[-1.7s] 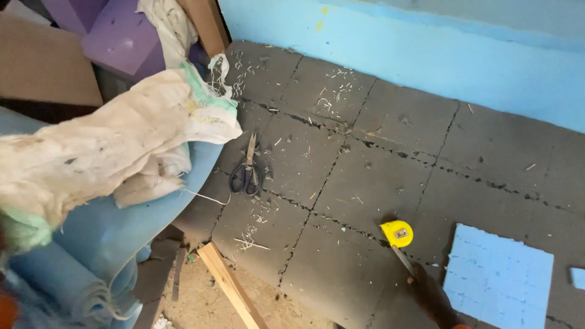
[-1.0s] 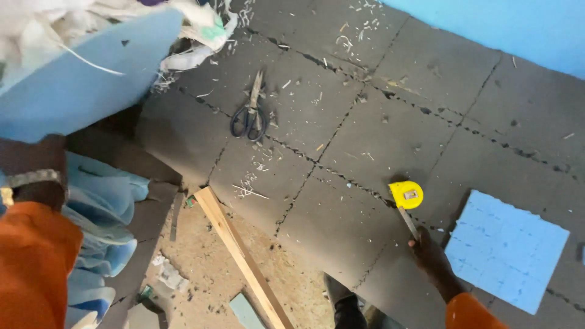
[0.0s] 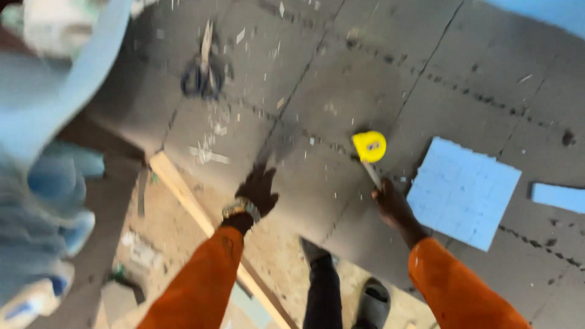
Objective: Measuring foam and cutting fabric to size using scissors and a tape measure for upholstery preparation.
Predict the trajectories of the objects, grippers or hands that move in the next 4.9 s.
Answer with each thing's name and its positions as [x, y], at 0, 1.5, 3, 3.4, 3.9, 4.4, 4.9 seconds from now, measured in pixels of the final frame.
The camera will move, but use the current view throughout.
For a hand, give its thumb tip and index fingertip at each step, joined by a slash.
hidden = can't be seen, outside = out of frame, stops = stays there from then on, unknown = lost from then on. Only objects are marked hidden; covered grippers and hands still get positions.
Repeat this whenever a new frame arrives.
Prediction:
hacksaw blade: [372, 175] [422, 318] [412, 322] outside outside outside outside
left hand: [279, 195]/[275, 167] outside/[357, 309] outside outside outside outside outside
right hand: [369, 189]/[379, 182] outside/[391, 326] outside outside outside outside outside

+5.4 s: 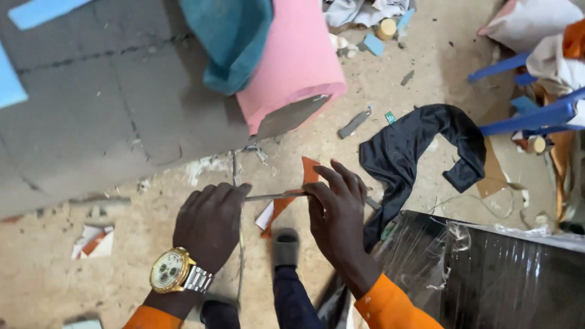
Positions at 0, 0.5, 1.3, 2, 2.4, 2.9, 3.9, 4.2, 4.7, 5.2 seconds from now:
hacksaw blade: [283, 195] [377, 101] outside outside outside outside hidden hidden outside outside
stained cream cloth: hidden [326, 34] [326, 34] [326, 34] [326, 34] [326, 34] [378, 36] [430, 49] outside [409, 37]
left hand: [235, 206]/[249, 187] [319, 108]/[327, 99] outside outside outside outside outside [412, 20]/[393, 24] outside outside
right hand: [311, 191]/[303, 189] [412, 110]/[411, 97] outside outside [427, 15]/outside [342, 45]/[335, 39] outside/[413, 6] outside outside [425, 2]/outside

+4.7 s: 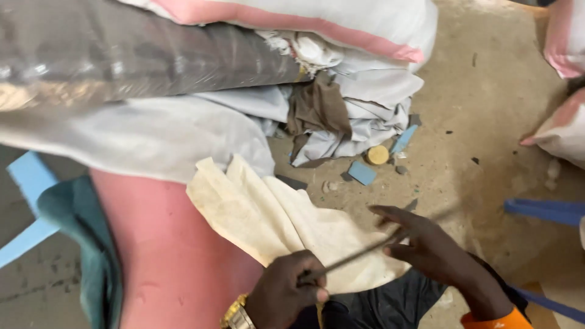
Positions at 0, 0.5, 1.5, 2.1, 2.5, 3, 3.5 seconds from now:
hacksaw blade: [379, 245] outside outside outside outside outside outside
stained cream cloth: [283, 224] [280, 318] outside outside outside outside outside
left hand: [326, 297]/[323, 287] outside outside outside outside outside outside
right hand: [383, 249]/[370, 208] [271, 311]/[280, 306] outside outside outside outside outside

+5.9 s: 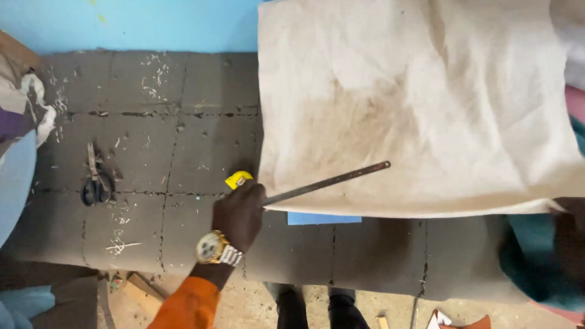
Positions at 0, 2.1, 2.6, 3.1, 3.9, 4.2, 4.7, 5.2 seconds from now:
hacksaw blade: [324, 184] hidden hidden [264, 142] [231, 127] [220, 137] [201, 105] [173, 58]
stained cream cloth: [411, 110] [386, 192] [361, 149] [336, 106] [323, 81] [327, 76] [366, 23] [332, 77]
left hand: [255, 205]/[258, 203] [301, 162]/[294, 176] unknown

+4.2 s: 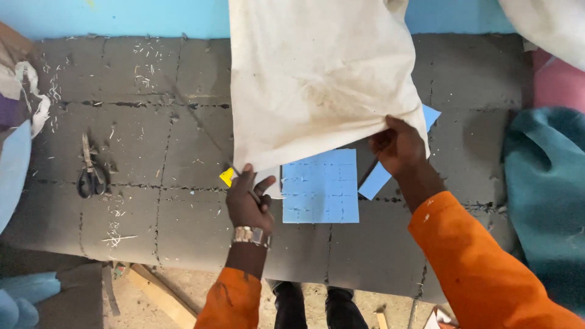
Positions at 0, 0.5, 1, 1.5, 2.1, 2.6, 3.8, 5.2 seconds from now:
hacksaw blade: [208, 135] [184, 101] [146, 50] outside [255, 186] [260, 194] [256, 157] [244, 169]
stained cream cloth: [324, 69] [364, 10] [328, 71] outside [352, 123] [350, 136] [345, 144] [348, 149]
left hand: [248, 164]/[254, 174] [270, 96]/[268, 89] [314, 148]/[320, 144] outside [280, 201]/[272, 198] [278, 227]/[277, 225] [272, 179]/[264, 166] [258, 196]/[254, 205]
right hand: [389, 115]/[389, 123] [483, 10]/outside [418, 165]/[393, 131] outside [430, 199]/[438, 202] [437, 218]/[438, 215] [374, 185]/[379, 179] [338, 233]/[340, 222]

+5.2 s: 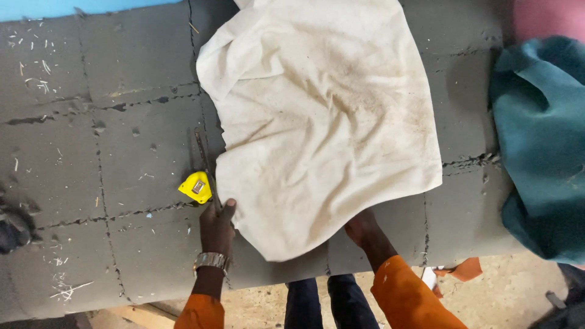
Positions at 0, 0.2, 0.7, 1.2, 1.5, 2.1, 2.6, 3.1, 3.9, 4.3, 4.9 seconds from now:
hacksaw blade: [207, 172] [196, 183] [200, 201] [192, 201] [303, 171] [280, 151] [278, 154] [276, 158] [291, 202] [291, 208] [282, 153]
stained cream cloth: [324, 123] [322, 130] [321, 132] [319, 131] [322, 134] [323, 138] [320, 138] [319, 140] [321, 135] stops
left hand: [232, 200]/[230, 210] [221, 212]/[220, 221] [229, 231]/[227, 238] [221, 232]/[217, 223] [282, 209]/[281, 186] [272, 185]/[257, 164] [271, 184]/[247, 163] [270, 185]/[247, 165] [272, 221]/[250, 197] [274, 226]/[251, 202] [265, 180]/[252, 157]
right hand: [330, 218]/[330, 205] [326, 223]/[326, 210] [319, 228]/[321, 215] [358, 228]/[358, 222] [348, 228]/[353, 240] [290, 199]/[291, 170] [295, 194]/[311, 157] [296, 181]/[311, 146] [309, 226]/[324, 189] [317, 230]/[335, 192] [300, 182]/[312, 147]

